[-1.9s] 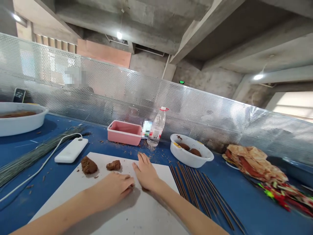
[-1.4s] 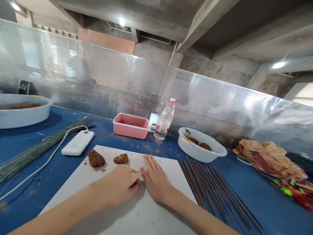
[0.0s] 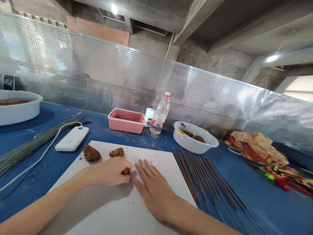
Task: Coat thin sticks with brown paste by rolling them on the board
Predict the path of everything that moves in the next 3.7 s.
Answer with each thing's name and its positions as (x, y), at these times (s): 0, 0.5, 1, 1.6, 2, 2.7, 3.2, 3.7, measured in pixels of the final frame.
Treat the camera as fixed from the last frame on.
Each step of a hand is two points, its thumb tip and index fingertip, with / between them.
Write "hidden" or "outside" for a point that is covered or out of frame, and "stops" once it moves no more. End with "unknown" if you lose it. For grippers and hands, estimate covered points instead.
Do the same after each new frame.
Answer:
thin stick coated with brown paste: hidden hidden (150, 183) (148, 181) hidden hidden (129, 211) hidden
left hand: (128, 179)/(124, 182) (128, 169)/(124, 174) (131, 172)/(123, 178) (127, 167)/(122, 173) (128, 178)/(120, 179) (130, 174)/(122, 177) (131, 174)/(122, 176) (134, 163)/(123, 172)
right hand: (135, 178)/(136, 163) (139, 158)/(142, 148) (139, 162)/(141, 152) (138, 159)/(142, 148) (133, 180)/(135, 164) (135, 172)/(137, 159) (130, 194)/(132, 171) (132, 173)/(135, 159)

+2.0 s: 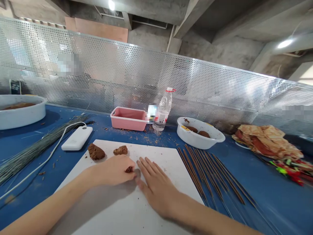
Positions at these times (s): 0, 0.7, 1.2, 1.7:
left hand: (132, 174)/(124, 176) (134, 170)/(126, 173) (135, 170)/(126, 172) (137, 160)/(127, 168)
right hand: (137, 176)/(138, 160) (139, 169)/(141, 155) (134, 189)/(136, 168) (136, 170)/(138, 156)

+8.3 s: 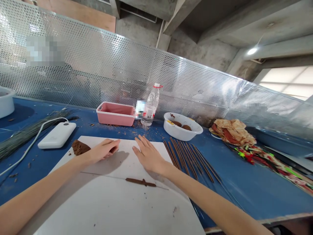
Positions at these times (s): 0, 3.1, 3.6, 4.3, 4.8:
thin stick coated with brown paste: (140, 182) (140, 187) (139, 189) (150, 169) (156, 179)
small bit of brown paste: hidden hidden hidden (157, 159) (166, 163)
right hand: (133, 148)/(136, 139) (150, 196)/(141, 187) (145, 189)/(141, 185) (155, 166)/(149, 156) (171, 181)/(163, 167)

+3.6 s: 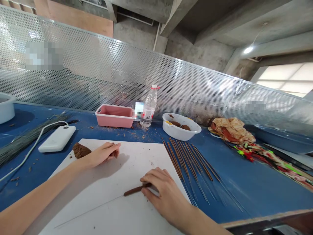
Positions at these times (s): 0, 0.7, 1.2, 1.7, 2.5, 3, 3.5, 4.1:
thin stick coated with brown paste: (138, 189) (148, 169) (155, 180) (155, 180) (155, 182) (164, 185) (159, 185) (154, 186)
small bit of brown paste: hidden (155, 159) (164, 163) (168, 154) (172, 145) (171, 147) (168, 148) (172, 148)
left hand: (123, 142)/(116, 156) (132, 154)/(124, 164) (144, 179)/(146, 186) (149, 170)/(149, 167) (163, 163)/(161, 152) (159, 181)/(164, 163) unknown
right hand: (144, 189)/(140, 186) (153, 167)/(147, 157) (169, 180)/(162, 168) (165, 155)/(160, 157) (170, 144)/(165, 147) (169, 146)/(165, 147) (166, 148)/(161, 148) (169, 147)/(164, 147)

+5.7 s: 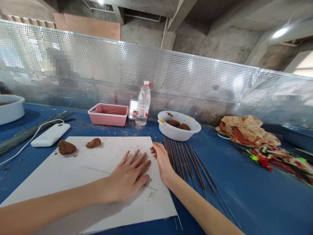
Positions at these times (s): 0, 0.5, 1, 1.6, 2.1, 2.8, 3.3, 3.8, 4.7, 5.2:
thin stick coated with brown paste: (137, 183) (139, 168) (137, 191) (140, 173) (135, 185) (134, 185) (133, 189) (127, 190) (138, 186) (125, 181)
left hand: (147, 175)/(151, 161) (146, 152)/(148, 144) (141, 203)/(149, 174) (144, 163)/(147, 150) (133, 195)/(142, 175) (126, 188)/(135, 187) (129, 185)/(135, 193) (127, 191)/(131, 194) (144, 172)/(148, 159) (94, 173)/(108, 172)

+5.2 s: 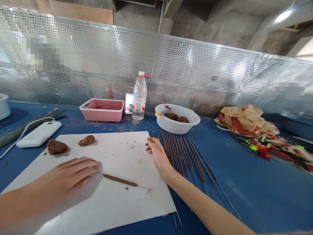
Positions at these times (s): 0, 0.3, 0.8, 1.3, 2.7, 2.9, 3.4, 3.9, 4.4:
thin stick coated with brown paste: (120, 180) (124, 179) (123, 165) (126, 154) (119, 163) (121, 153) (117, 161) (122, 149) (111, 159)
left hand: (85, 174)/(101, 172) (87, 166)/(94, 169) (98, 163)/(99, 170) (91, 156)/(91, 162) (91, 168)/(93, 174) (89, 158)/(90, 164) (90, 164)/(90, 170) (89, 154)/(90, 158) (90, 162)/(87, 169)
right hand: (148, 140)/(147, 142) (145, 142)/(144, 143) (122, 154)/(127, 143) (122, 137)/(131, 131) (115, 152)/(124, 141) (116, 136)/(124, 130) (114, 148)/(120, 139) (115, 131)/(121, 126) (109, 150)/(117, 139)

